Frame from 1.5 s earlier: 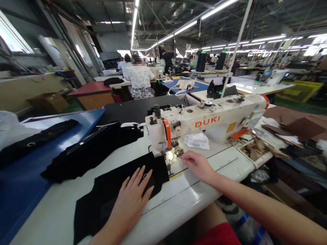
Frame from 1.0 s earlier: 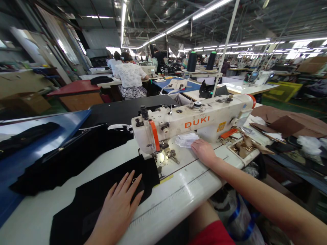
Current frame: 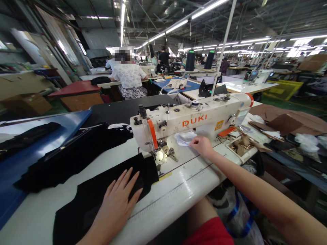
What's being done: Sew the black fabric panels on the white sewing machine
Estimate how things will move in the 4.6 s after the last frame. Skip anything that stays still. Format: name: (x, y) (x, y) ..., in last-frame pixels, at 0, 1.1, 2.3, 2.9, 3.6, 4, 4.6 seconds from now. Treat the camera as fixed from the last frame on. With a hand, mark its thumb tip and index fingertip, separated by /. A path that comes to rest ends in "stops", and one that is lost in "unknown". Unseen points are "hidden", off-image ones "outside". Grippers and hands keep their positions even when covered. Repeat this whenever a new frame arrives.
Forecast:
small white label: (192, 143) (197, 135) (131, 168) (131, 172) (132, 172) (131, 174) (135, 171)
left hand: (138, 189)/(139, 173) (141, 194)/(142, 177) (147, 171)/(153, 170) (150, 171)/(154, 171) (151, 172)/(156, 171) (153, 177)/(156, 168) (155, 175)/(158, 165)
right hand: (190, 145)/(191, 146) (194, 135)/(191, 135) (158, 186)/(153, 184) (158, 189)/(153, 185) (158, 184)/(154, 183) (158, 170)/(158, 171) (159, 167)/(160, 168)

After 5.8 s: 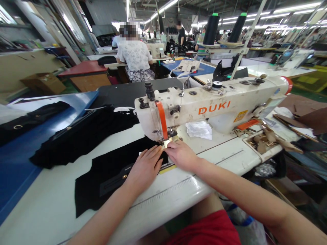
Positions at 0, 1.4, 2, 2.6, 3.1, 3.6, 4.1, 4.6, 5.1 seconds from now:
black fabric panel: (119, 174) (82, 171) (77, 133) (67, 136) stops
black fabric panel: hidden hidden hidden hidden hidden (70, 214) (91, 199) (109, 187) (110, 193)
small white label: (141, 154) hidden (98, 104) hidden hidden hidden hidden hidden hidden
left hand: (162, 159)/(165, 150) (45, 194)/(59, 172) (89, 134)/(72, 122) unknown
right hand: (167, 153)/(167, 154) (168, 157)/(164, 159) (168, 159)/(164, 160) (167, 163)/(164, 162) (168, 160)/(165, 162) (169, 158)/(165, 161) (179, 150)/(173, 151) (200, 134)/(199, 137) (188, 145)/(187, 147)

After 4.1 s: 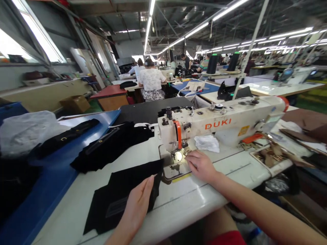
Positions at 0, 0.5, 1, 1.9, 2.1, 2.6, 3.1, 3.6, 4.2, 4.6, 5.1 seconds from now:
black fabric panel: (123, 195) (132, 190) (135, 193) (134, 194) (132, 195) (133, 194) (133, 194) (133, 194) (135, 188) (138, 183) (138, 180)
small white label: hidden hidden (201, 151) hidden hidden (170, 169) (172, 168) (172, 168) (173, 164) (174, 161) hidden
left hand: (153, 177)/(159, 177) (167, 187)/(166, 171) (171, 186)/(167, 168) (171, 183)/(173, 172) (167, 174)/(171, 171) (166, 172)/(171, 173) (168, 173)/(174, 172) (170, 174)/(176, 172) (173, 175)/(176, 165) (175, 172)/(176, 162) (175, 170)/(176, 160)
right hand: (190, 160)/(185, 161) (209, 146)/(208, 149) (198, 155)/(197, 158) (174, 173)/(176, 176) (173, 170)/(173, 173) (176, 190)/(172, 184) (176, 188)/(173, 184) (178, 187)/(175, 186) (178, 167)/(178, 168) (179, 163)/(180, 165) (178, 161)/(179, 163)

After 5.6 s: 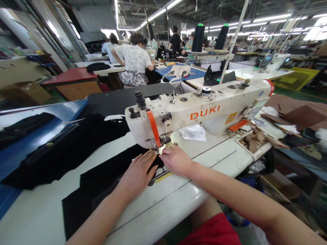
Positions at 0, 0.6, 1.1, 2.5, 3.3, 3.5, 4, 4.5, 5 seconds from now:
black fabric panel: (108, 191) (89, 219) outside (49, 150) stops
left hand: (157, 167)/(158, 155) (143, 194)/(142, 168) outside unknown
right hand: (161, 159)/(162, 161) (163, 164)/(163, 166) (162, 166)/(159, 169) (163, 170)/(159, 171) (193, 142)/(188, 141) (194, 139)/(193, 139) (194, 134)/(193, 137) (198, 133)/(194, 132) (197, 132)/(193, 133)

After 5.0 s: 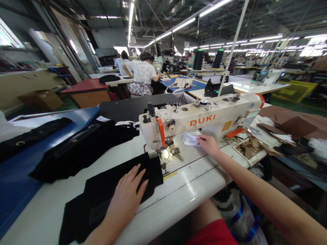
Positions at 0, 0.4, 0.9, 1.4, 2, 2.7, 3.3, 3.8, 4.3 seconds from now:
small white label: hidden hidden (200, 137) (201, 137) (183, 151) (158, 168) (158, 168) (158, 167) (137, 172)
left hand: (146, 181)/(145, 171) (148, 185)/(149, 171) (149, 190)/(150, 177) (146, 190)/(149, 178) (151, 188)/(156, 180) (152, 174)/(158, 173) (153, 172)/(158, 172) (153, 172)/(159, 172) (158, 180)/(159, 170)
right hand: (197, 138)/(194, 139) (194, 142)/(192, 144) (198, 136)/(197, 137) (201, 137)/(197, 138) (157, 182)/(155, 185) (162, 191)/(160, 189) (163, 190)/(159, 188) (163, 190)/(159, 188) (162, 172)/(162, 172)

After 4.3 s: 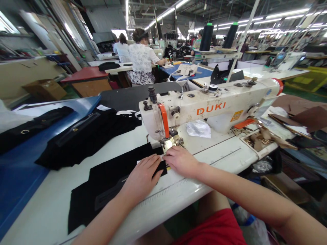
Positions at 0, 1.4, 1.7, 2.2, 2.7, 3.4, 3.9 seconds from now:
black fabric panel: (114, 186) (119, 179) (121, 176) (120, 175) (120, 173) (77, 206) (65, 130)
small white label: (139, 162) (143, 155) (143, 153) (143, 153) (134, 164) (122, 179) (87, 108)
left hand: (161, 170)/(162, 159) (164, 164)/(165, 153) (164, 161)/(165, 150) (163, 160)/(164, 150) (162, 156)/(161, 146) (91, 210)/(104, 190) (84, 127)/(81, 121)
right hand: (165, 162)/(165, 162) (167, 152)/(167, 153) (167, 152)/(168, 154) (167, 152)/(168, 154) (168, 152)/(170, 155) (168, 157)/(167, 159) (170, 156)/(166, 160)

